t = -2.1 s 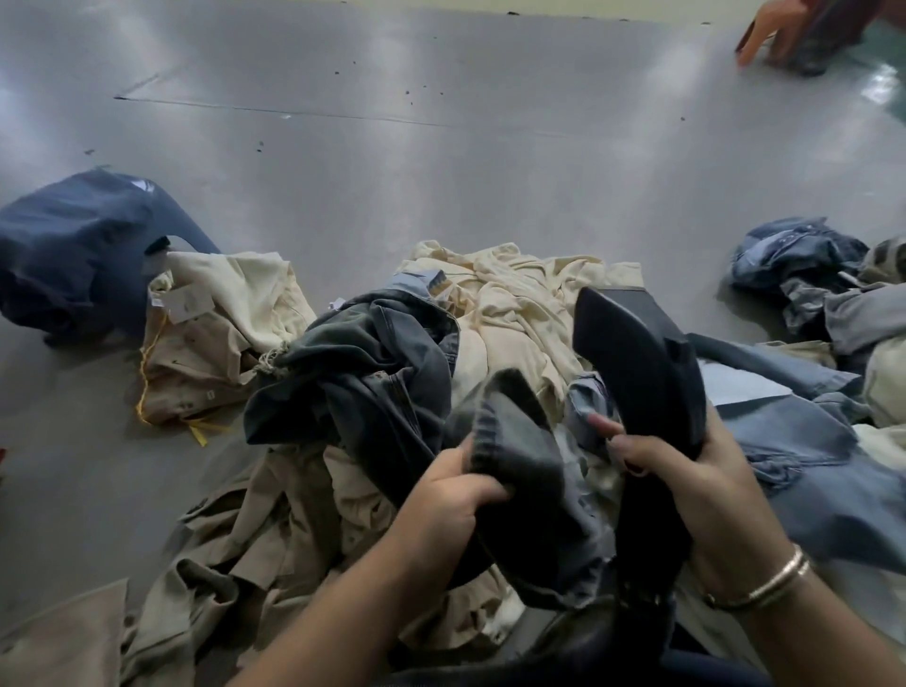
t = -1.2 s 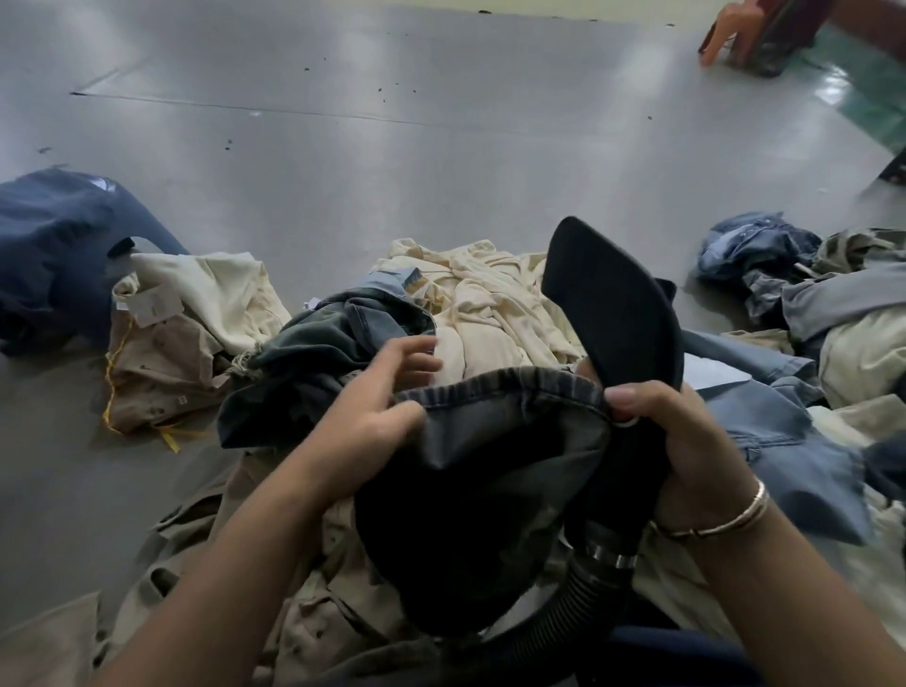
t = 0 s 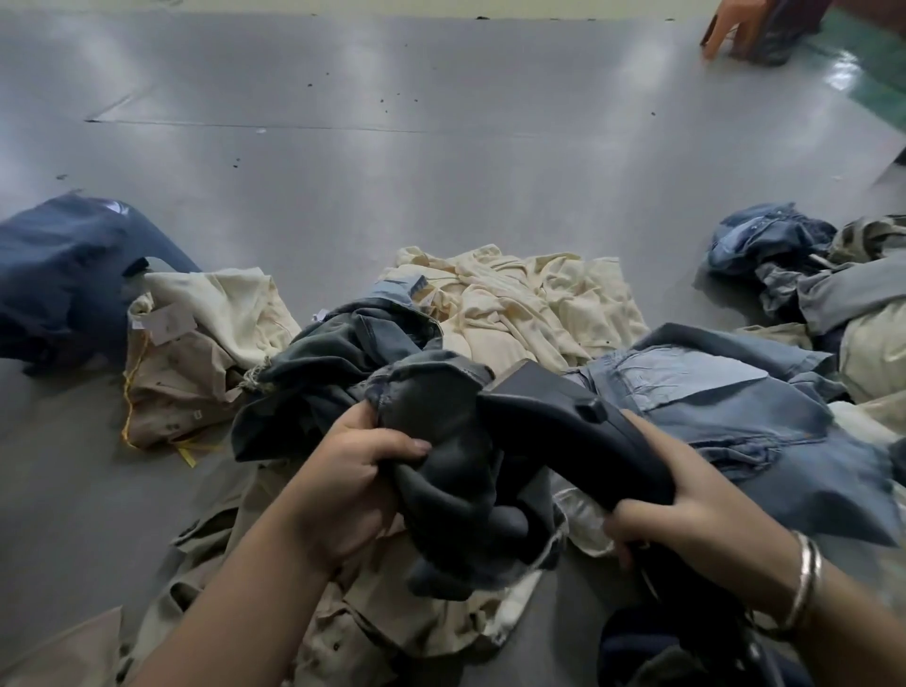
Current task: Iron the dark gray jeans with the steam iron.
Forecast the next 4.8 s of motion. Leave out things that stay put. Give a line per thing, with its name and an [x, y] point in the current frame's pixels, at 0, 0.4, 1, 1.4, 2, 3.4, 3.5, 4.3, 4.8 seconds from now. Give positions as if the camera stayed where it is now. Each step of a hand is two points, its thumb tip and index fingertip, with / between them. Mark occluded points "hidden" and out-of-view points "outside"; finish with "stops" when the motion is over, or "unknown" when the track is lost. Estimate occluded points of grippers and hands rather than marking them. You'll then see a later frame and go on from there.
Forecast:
black handheld steam iron with hose: [602, 450] [598, 428] [593, 433] [588, 424] [575, 451] [552, 394] [580, 376] [621, 399] [590, 385]
dark gray ripped jeans: [411, 425] [420, 443] [412, 443] [421, 446] [409, 447] [396, 438] [397, 432] [443, 442] [461, 448]
left hand: [432, 457]/[457, 407] [453, 488]/[496, 465] [417, 444]/[449, 430] [416, 444]/[447, 441] [445, 450]/[458, 447] [360, 415]/[351, 399] [353, 367]/[364, 346] [369, 404]/[356, 378] [460, 420]/[458, 425]
right hand: [607, 528]/[573, 458] [604, 511]/[556, 436] [601, 524]/[541, 434] [595, 520]/[549, 433] [606, 552]/[545, 468] [532, 446]/[533, 409] [553, 431]/[551, 393] [586, 454]/[587, 408] [560, 440]/[558, 394]

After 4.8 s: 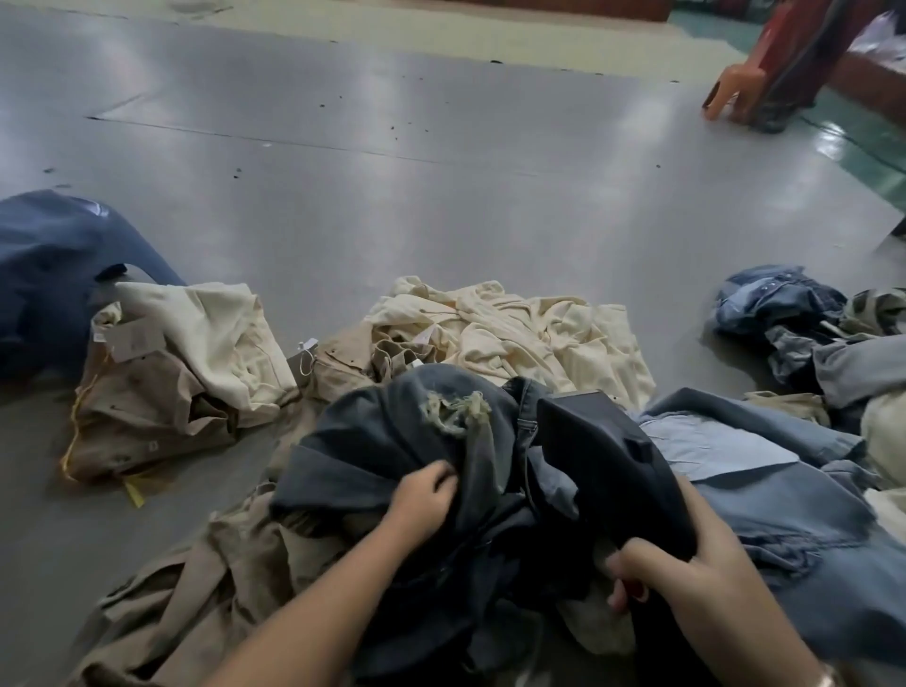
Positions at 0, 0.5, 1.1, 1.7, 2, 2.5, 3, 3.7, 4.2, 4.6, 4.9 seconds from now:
black handheld steam iron with hose: [634, 489] [607, 507] [686, 491] [698, 485] [681, 495] [630, 476] [539, 495] [734, 450] [729, 464] [616, 599] [640, 524]
dark gray ripped jeans: [453, 517] [440, 546] [451, 534] [481, 529] [462, 532] [469, 544] [467, 649] [512, 615] [499, 583] [485, 664] outside
left hand: [454, 484]/[451, 488] [331, 518]/[303, 536] [417, 517]/[451, 531] [468, 493]/[475, 464] [447, 490]/[419, 487] [477, 487]/[469, 475] [510, 575]/[529, 597] [415, 519]/[447, 524] [380, 505]/[431, 510] [398, 566]/[456, 539] [411, 598]/[458, 577]
right hand: [593, 558]/[593, 496] [590, 584]/[577, 518] [640, 559]/[637, 501] [651, 542]/[651, 492] [658, 565]/[644, 506] [579, 524]/[606, 473] [497, 539]/[533, 468] [654, 506]/[675, 475] [672, 479]/[697, 453] [595, 685]/[577, 593] [590, 591]/[593, 518]

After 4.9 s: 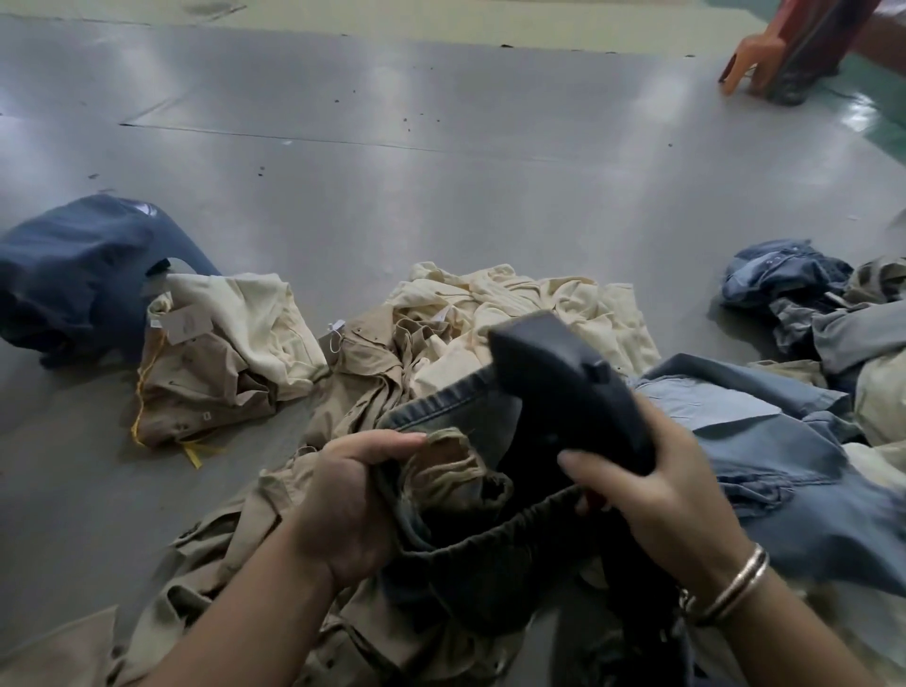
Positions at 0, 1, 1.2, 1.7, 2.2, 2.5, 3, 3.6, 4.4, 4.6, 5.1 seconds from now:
black handheld steam iron with hose: [595, 415] [603, 443] [647, 381] [661, 382] [740, 361] [702, 369] [686, 389] [691, 416] [568, 467] [562, 436] [581, 422]
dark gray ripped jeans: [474, 517] [474, 517] [489, 488] [474, 481] [541, 483] [511, 497] [468, 453] [438, 468] [451, 494] [463, 481] [448, 453]
left hand: [433, 459]/[466, 455] [412, 432]/[462, 408] [396, 409]/[442, 403] [371, 395]/[390, 386] [535, 582]/[520, 562] [496, 523]/[466, 571] [354, 429]/[385, 390] [315, 368]/[388, 351] [388, 397]/[456, 383] [396, 395]/[450, 381] [348, 383]/[416, 372]
right hand: [559, 462]/[562, 414] [570, 508]/[556, 456] [597, 415]/[617, 394] [626, 423]/[624, 411] [687, 413]/[694, 424] [648, 441]/[650, 428] [638, 453]/[637, 421] [649, 460]/[660, 445] [547, 544]/[532, 491] [528, 483]/[533, 453] [557, 461]/[556, 432]

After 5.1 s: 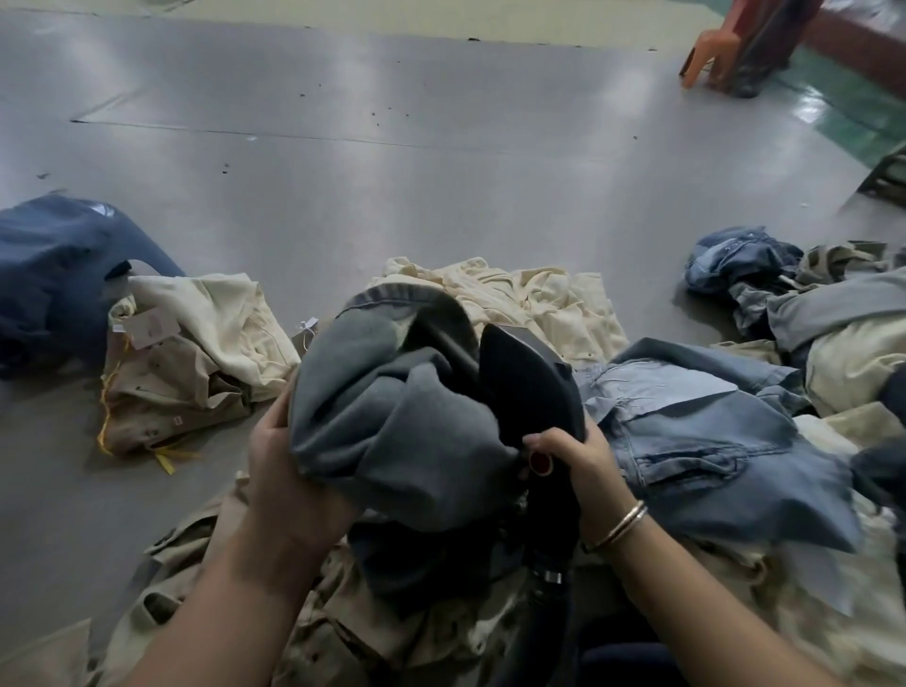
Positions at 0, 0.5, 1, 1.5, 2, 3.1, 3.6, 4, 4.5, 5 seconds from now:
black handheld steam iron with hose: [545, 404] [589, 362] [609, 357] [540, 460] [548, 417] [539, 428] [550, 405] [642, 393] [606, 429] [705, 366]
dark gray ripped jeans: [418, 439] [462, 505] [458, 505] [428, 502] [412, 479] [447, 501] [460, 508] [403, 432] [426, 439] [464, 317]
left hand: [314, 375]/[383, 363] [431, 425]/[423, 331] [434, 420]/[457, 424] [370, 381]/[412, 382] [331, 395]/[361, 388] [427, 473]/[466, 470] [444, 466]/[479, 463] [302, 247]/[293, 228] [462, 510]/[469, 432] [395, 227]/[415, 211]
right hand: [523, 442]/[522, 415] [569, 426]/[547, 409] [576, 401]/[580, 386] [543, 514]/[536, 473] [534, 483]/[522, 427] [534, 488]/[518, 440] [531, 461]/[524, 418] [608, 431]/[618, 420] [584, 473]/[583, 440] [663, 412]/[648, 390]

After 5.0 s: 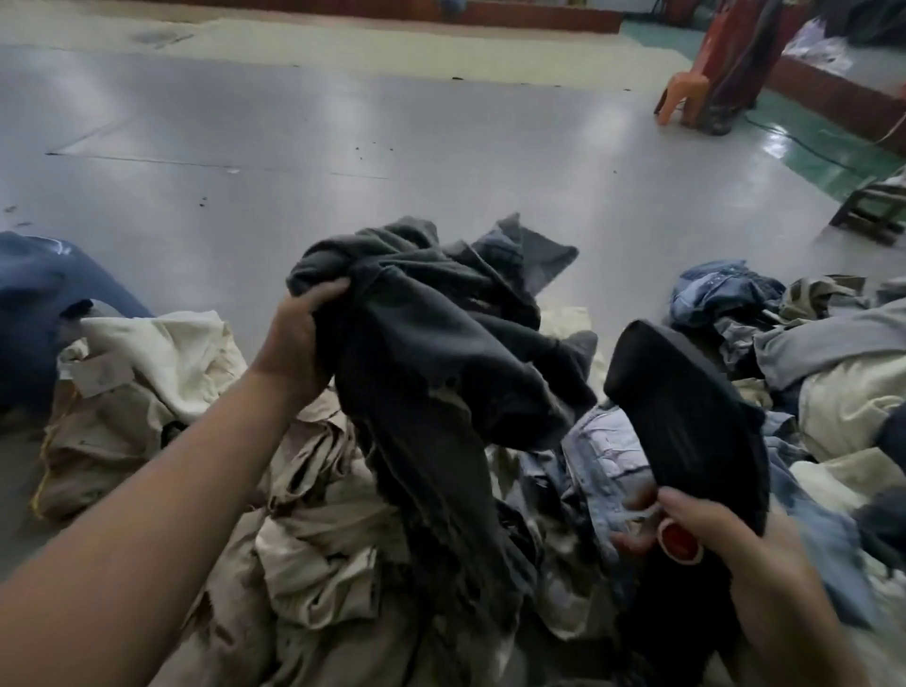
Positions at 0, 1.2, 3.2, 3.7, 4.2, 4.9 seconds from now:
black handheld steam iron with hose: [705, 453] [574, 466] hidden hidden [375, 419] [375, 419]
dark gray ripped jeans: [432, 375] [425, 494] hidden hidden [609, 522] [663, 445]
left hand: [353, 278]/[376, 260] [356, 550]/[342, 536] unknown
right hand: [658, 516]/[639, 472] [548, 536]/[566, 480] unknown

